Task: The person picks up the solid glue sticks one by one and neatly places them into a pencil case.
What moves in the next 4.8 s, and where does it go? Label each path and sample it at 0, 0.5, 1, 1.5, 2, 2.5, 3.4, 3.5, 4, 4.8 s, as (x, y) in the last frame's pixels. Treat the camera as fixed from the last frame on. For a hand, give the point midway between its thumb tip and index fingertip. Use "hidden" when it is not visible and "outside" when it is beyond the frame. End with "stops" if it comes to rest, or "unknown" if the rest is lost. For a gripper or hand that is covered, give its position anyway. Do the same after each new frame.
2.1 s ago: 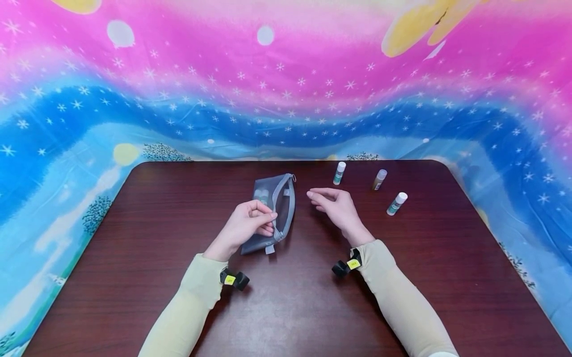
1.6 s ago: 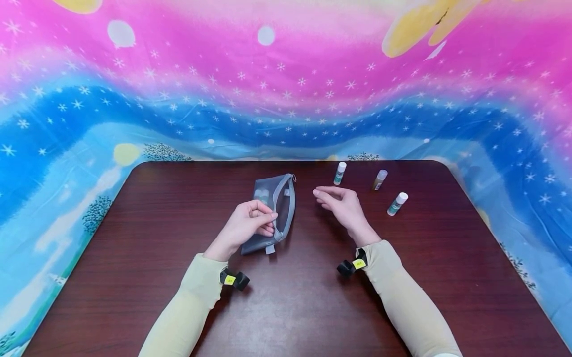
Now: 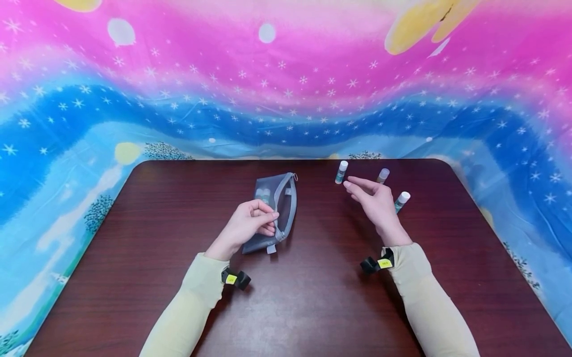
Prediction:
right hand: (351, 181) (361, 179) (370, 178) (380, 175) (387, 173) (396, 172) (411, 173) (411, 174) (414, 181) (407, 193)

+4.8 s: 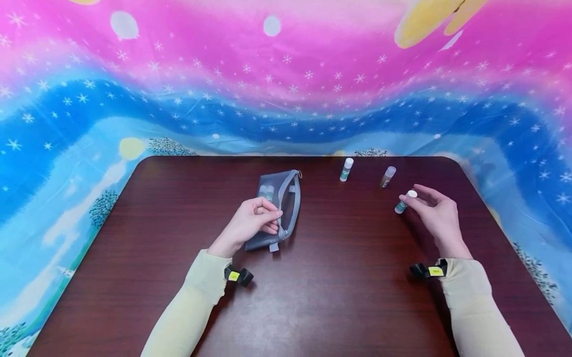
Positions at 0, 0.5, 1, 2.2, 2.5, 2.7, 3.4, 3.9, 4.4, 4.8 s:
white and green glue stick: (406, 201) (406, 202) (406, 202) (406, 203) (406, 202) (405, 202) (402, 202) (400, 202) (398, 200) (394, 199)
right hand: (414, 192) (411, 195) (409, 200) (404, 203) (404, 203) (404, 203) (403, 202) (401, 202) (400, 201) (395, 200)

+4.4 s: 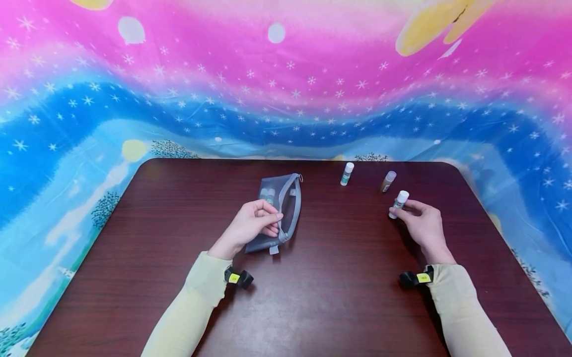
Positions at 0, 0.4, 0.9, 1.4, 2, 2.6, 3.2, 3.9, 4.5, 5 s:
white and green glue stick: (399, 204) (394, 203) (384, 198) (383, 197) (379, 197) (375, 194) (370, 194) (357, 195) (343, 199) (339, 201)
right hand: (400, 205) (396, 204) (386, 199) (384, 197) (381, 196) (379, 194) (373, 194) (361, 194) (347, 199) (342, 201)

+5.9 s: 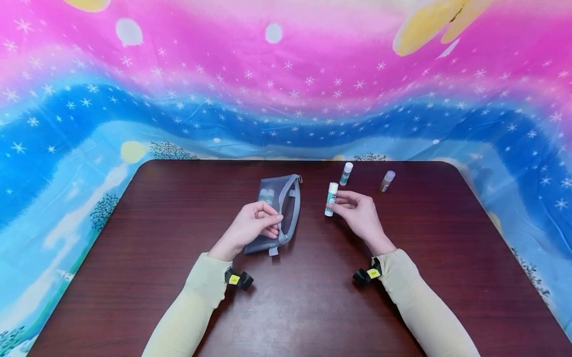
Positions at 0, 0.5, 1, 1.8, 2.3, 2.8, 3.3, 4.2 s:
white and green glue stick: (331, 199) (325, 198) (322, 199) (311, 195) (306, 196) (301, 197) (296, 200) (275, 203)
right hand: (335, 199) (330, 197) (326, 197) (315, 194) (310, 194) (305, 195) (300, 198) (298, 199)

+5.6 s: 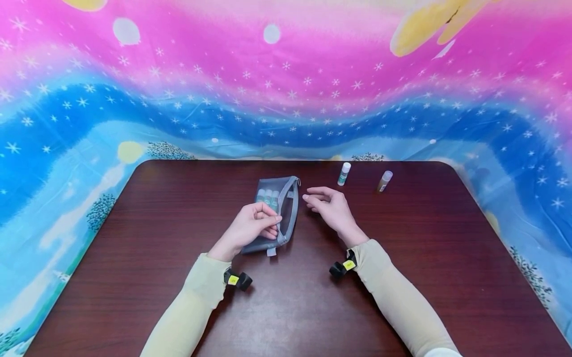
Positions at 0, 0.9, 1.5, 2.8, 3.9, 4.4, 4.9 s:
right hand: (309, 193) (322, 191) (330, 190) (345, 188) (355, 185) (354, 182) (349, 178)

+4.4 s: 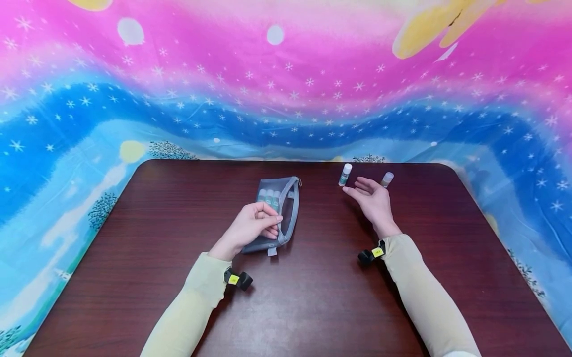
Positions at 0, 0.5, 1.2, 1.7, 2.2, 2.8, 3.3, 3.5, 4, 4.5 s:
right hand: (356, 183) (350, 179) (345, 176) (344, 177) (344, 178) (343, 179) (342, 180) (341, 179) (339, 177) (336, 177)

